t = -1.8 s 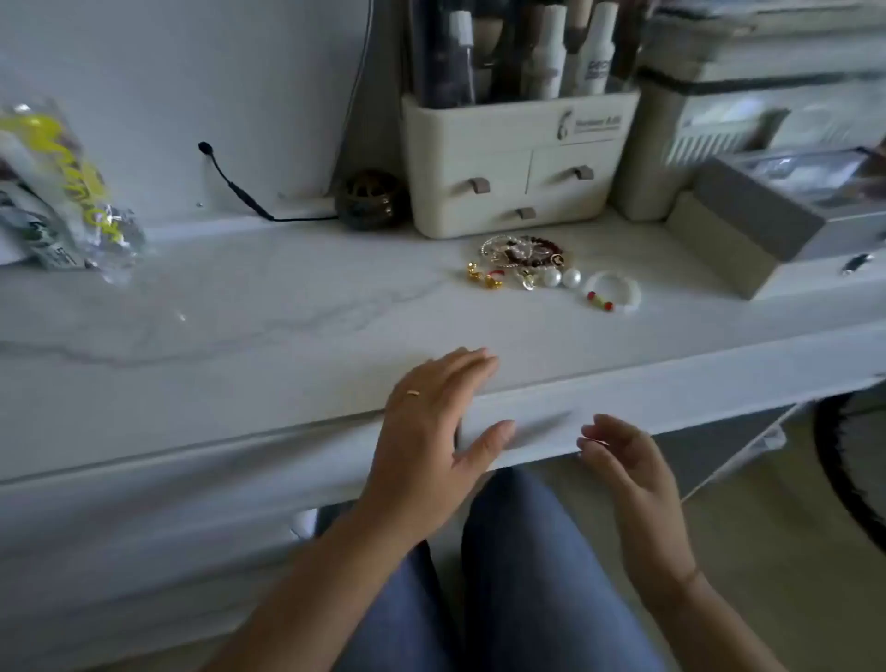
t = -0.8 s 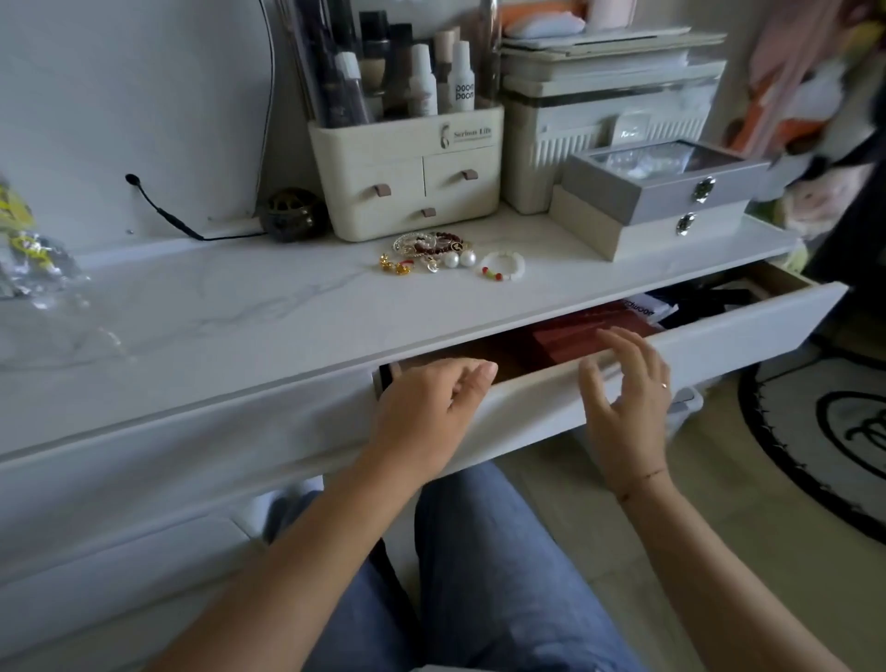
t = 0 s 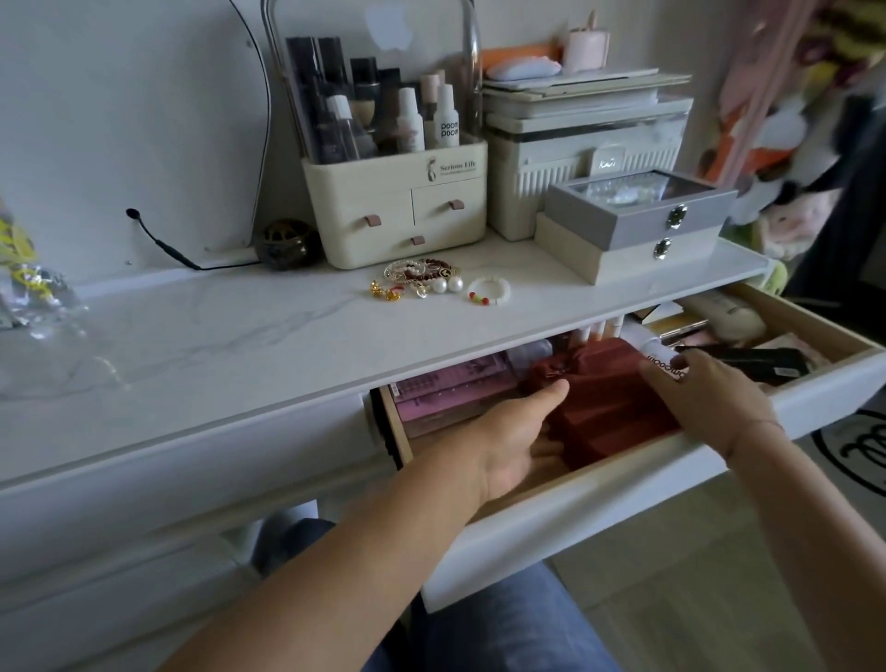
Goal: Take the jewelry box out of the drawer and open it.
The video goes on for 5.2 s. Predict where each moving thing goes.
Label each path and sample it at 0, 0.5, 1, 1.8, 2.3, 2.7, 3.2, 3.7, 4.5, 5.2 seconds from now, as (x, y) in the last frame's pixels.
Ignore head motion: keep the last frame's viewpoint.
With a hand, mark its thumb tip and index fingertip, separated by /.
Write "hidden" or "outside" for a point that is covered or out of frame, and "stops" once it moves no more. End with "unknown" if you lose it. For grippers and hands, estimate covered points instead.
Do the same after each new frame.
white vanity drawer: (664, 450) (664, 450) (664, 450) (664, 450) (664, 450) (664, 450) (642, 469) (614, 401) (411, 373) (411, 373)
red zippered jewelry box: (609, 399) (611, 393) (613, 388) (324, 293) (204, 326) (197, 331) (197, 331) (197, 331) (197, 331) (200, 319)
left hand: (570, 387)/(585, 407) (559, 381)/(570, 406) (575, 375)/(586, 403) (246, 270)/(268, 267) (101, 293)/(151, 303) (319, 325)/(253, 259) (567, 531)/(527, 387) (481, 418)/(428, 334) (400, 394)/(395, 349) (144, 311)/(128, 314)
right hand: (641, 359)/(670, 373) (654, 336)/(648, 360) (651, 340)/(639, 340) (383, 271)/(363, 253) (237, 293)/(245, 289) (328, 311)/(353, 268) (585, 497)/(602, 374) (518, 406)/(547, 322) (471, 353)/(501, 312) (213, 319)/(248, 275)

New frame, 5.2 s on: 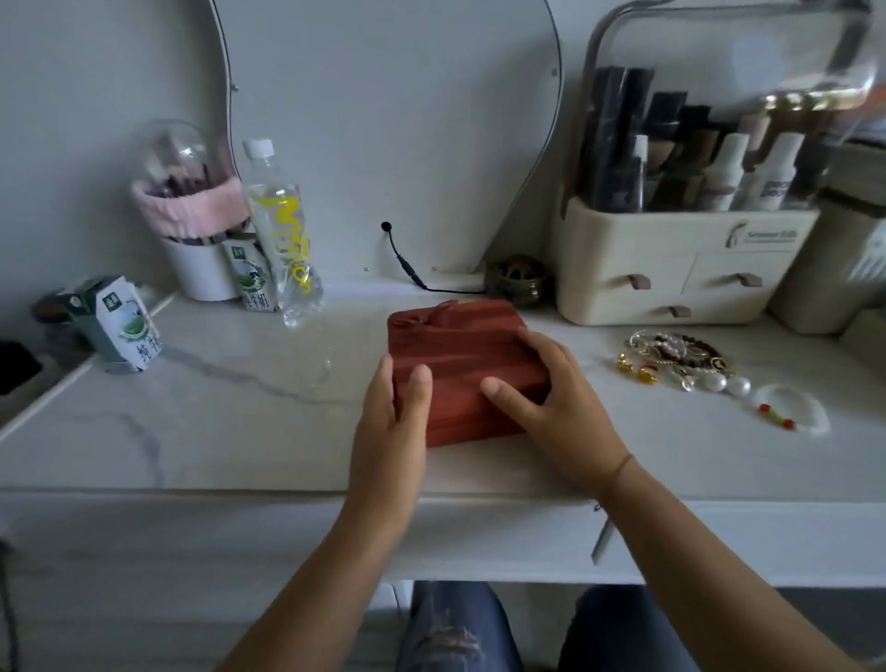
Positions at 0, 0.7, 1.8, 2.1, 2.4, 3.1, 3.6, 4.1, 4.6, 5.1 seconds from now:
red zippered jewelry box: (464, 371) (492, 370) (442, 366) (447, 365) (452, 367) (454, 369) (418, 376) (414, 377) stops
left hand: (429, 359)/(393, 344) (397, 359)/(416, 342) (443, 449)/(447, 437) (426, 390)/(424, 390) (427, 373)/(438, 356) (428, 381)/(437, 356) (398, 361)/(409, 347) (427, 374)/(440, 352) (429, 374)/(440, 351) (332, 333)/(353, 335)
right hand: (487, 381)/(510, 327) (532, 405)/(530, 325) (453, 402)/(516, 338) (481, 427)/(533, 375) (439, 429)/(463, 440) (543, 409)/(555, 416) (443, 460)/(456, 468) (483, 408)/(504, 417) (495, 342)/(514, 349) (493, 392)/(480, 370)

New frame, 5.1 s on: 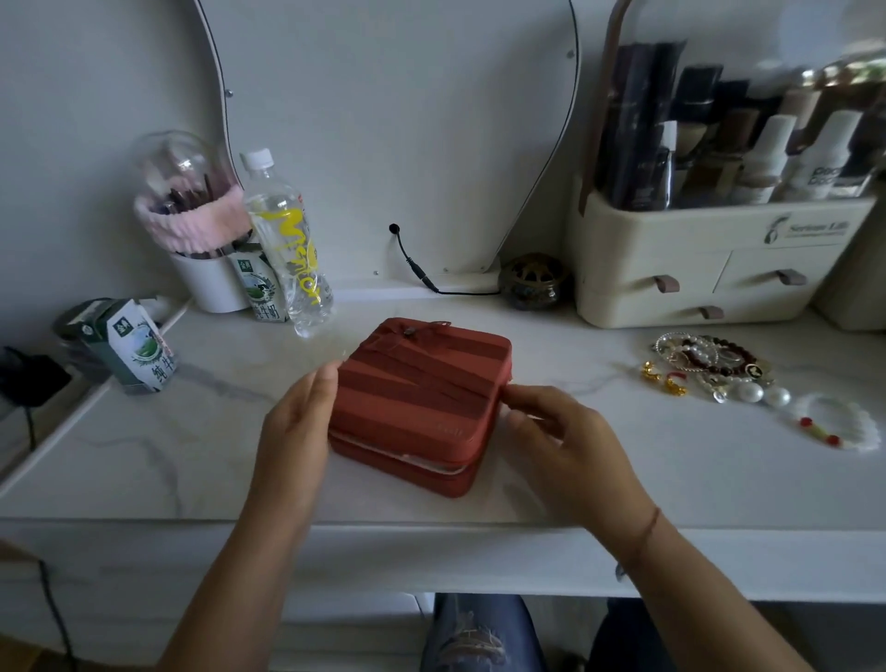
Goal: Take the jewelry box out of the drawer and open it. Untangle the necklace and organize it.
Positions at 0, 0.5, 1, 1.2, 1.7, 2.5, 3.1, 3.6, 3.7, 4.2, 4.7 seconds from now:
red zippered jewelry box: (419, 403) (416, 387) (423, 371) (423, 370) (428, 374) (327, 368) (282, 361) stops
tangled thin chain necklace: hidden (383, 451) (382, 443) (384, 437) (392, 443) (529, 337) (507, 351) (530, 346) (529, 344) (518, 330) (533, 307)
left hand: (338, 361)/(361, 358) (353, 287)/(362, 275) (348, 317)/(359, 295) (351, 318)/(355, 297) (380, 350)/(378, 322) (279, 335)/(289, 334) (259, 293)/(248, 259) (523, 317)/(532, 312) (514, 304)/(520, 305) (497, 271)/(504, 299) (506, 276)/(504, 306)
right hand: (508, 414)/(493, 393) (469, 329)/(462, 301) (339, 446)/(382, 422) (351, 434)/(382, 419) (370, 425)/(369, 425) (542, 302)/(533, 313) (512, 323)/(499, 332) (529, 292)/(527, 309) (532, 287)/(530, 304) (545, 282)/(535, 300) (588, 242)/(582, 260)

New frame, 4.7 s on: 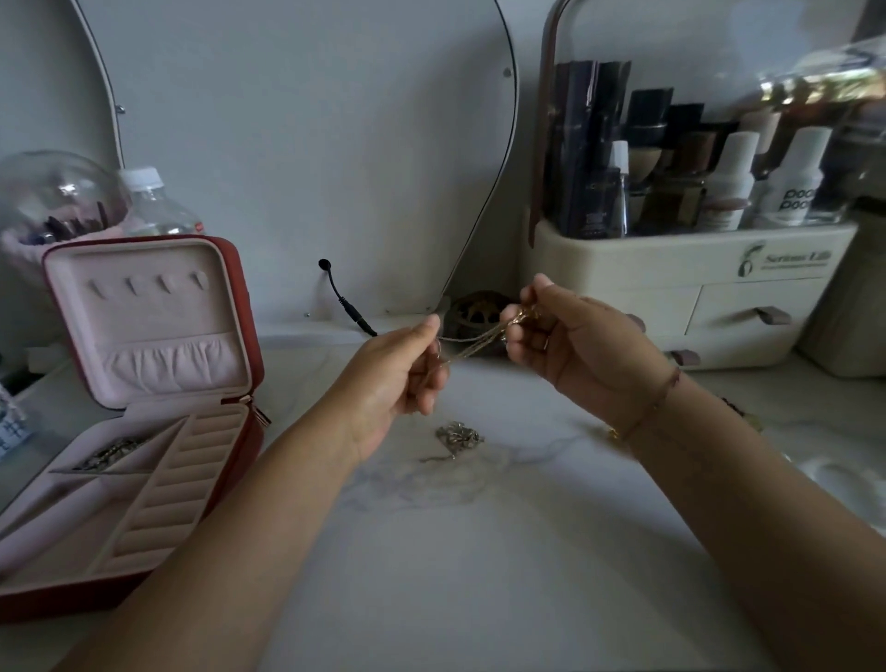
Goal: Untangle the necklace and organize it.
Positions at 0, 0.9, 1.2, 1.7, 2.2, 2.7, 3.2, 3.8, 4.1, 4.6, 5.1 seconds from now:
tangled thin chain necklace: (471, 353) (524, 376) (509, 382) (504, 366) (478, 390) (480, 357) (497, 320) (507, 373) (510, 377) (490, 381) (480, 375)
small silver jewelry piece: hidden (475, 439) (388, 442) (396, 443) (396, 443) (396, 443) (396, 443) (396, 443) hidden hidden hidden
left hand: (438, 315)/(433, 352) (473, 445)/(474, 434) (389, 435)/(392, 429) (504, 292)/(517, 327) (493, 345)/(499, 363) (472, 309)/(455, 353) (431, 290)/(415, 327) (473, 340)/(493, 371) (492, 326)/(517, 349) (505, 353)/(510, 353) (490, 336)/(498, 345)
right hand: (532, 274)/(523, 294) (539, 273)/(517, 290) (518, 314)/(496, 307) (501, 298)/(487, 297) (511, 345)/(482, 344) (522, 317)/(515, 332) (564, 254)/(560, 286) (526, 295)/(523, 324) (516, 308)/(497, 328) (507, 327)/(490, 329) (507, 335)/(500, 343)

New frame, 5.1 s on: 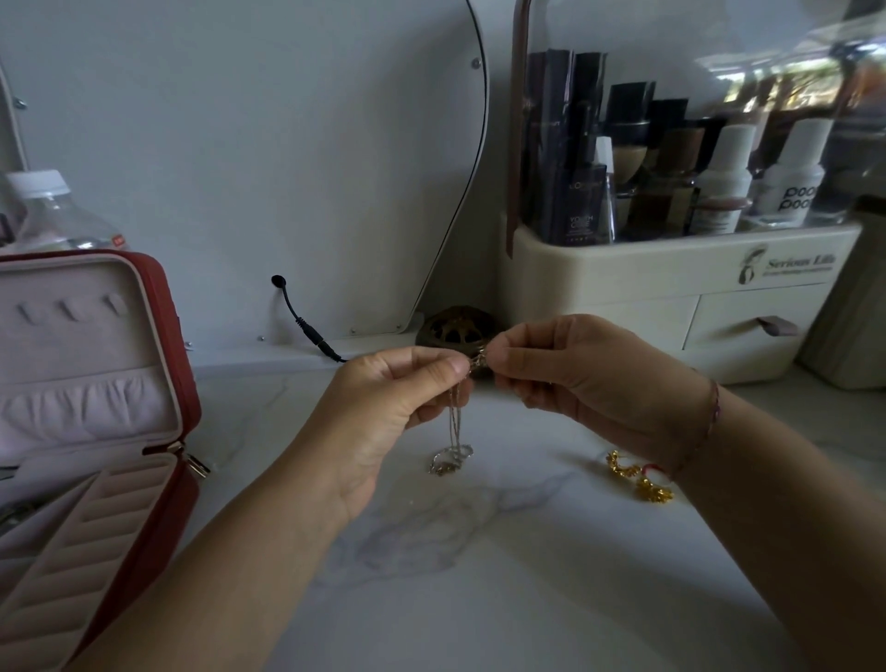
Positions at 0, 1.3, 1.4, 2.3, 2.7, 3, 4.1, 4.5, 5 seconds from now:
tangled thin chain necklace: (457, 409) (478, 367) (485, 362) (494, 371) (492, 393) (506, 400) (509, 393) (497, 385) (508, 396)
left hand: (468, 362)/(478, 372) (427, 327)/(420, 351) (424, 318)/(408, 357) (485, 417)/(467, 403) (480, 407)/(470, 394) (490, 389)/(505, 387) (457, 357)/(470, 387) (436, 329)/(442, 349) (487, 427)/(496, 411)
right hand: (487, 359)/(479, 369) (513, 323)/(514, 327) (524, 305)/(529, 313) (541, 284)/(553, 293) (523, 305)/(525, 316) (523, 304)/(527, 314) (527, 306)/(524, 312) (527, 305)/(524, 310) (546, 287)/(543, 301)

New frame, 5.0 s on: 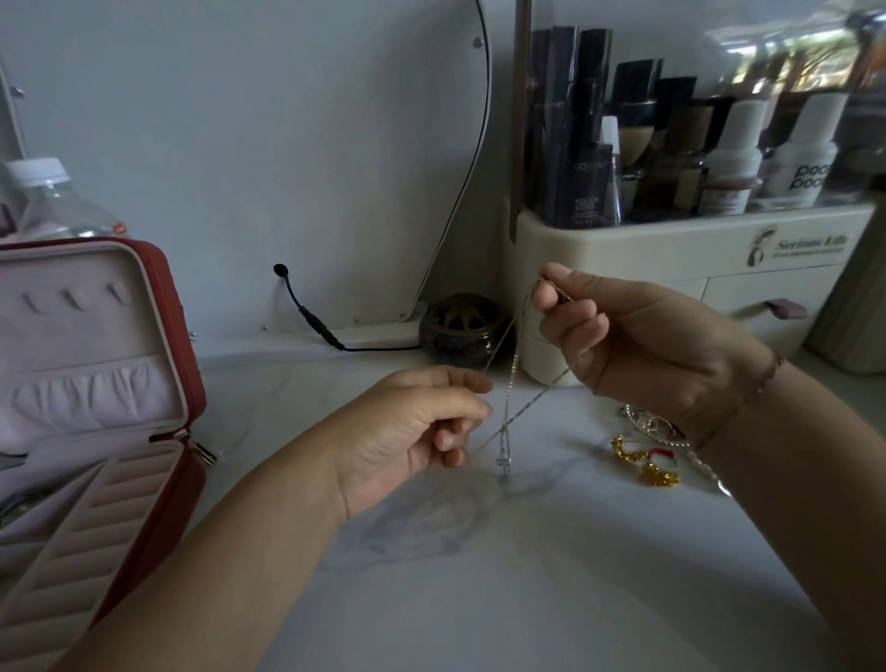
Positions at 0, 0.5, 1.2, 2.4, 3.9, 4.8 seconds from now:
tangled thin chain necklace: (512, 381) (507, 375) (496, 362) (492, 377) (485, 375) (482, 382)
left hand: (491, 412)/(500, 397) (514, 390)/(518, 394) (504, 398)/(508, 399) (490, 356)/(489, 376) (405, 292)/(427, 296) (478, 341)/(491, 335)
right hand: (550, 270)/(547, 284) (557, 270)/(552, 279) (555, 277)/(535, 260) (493, 351)/(482, 356) (500, 335)/(488, 351) (496, 342)/(481, 360)

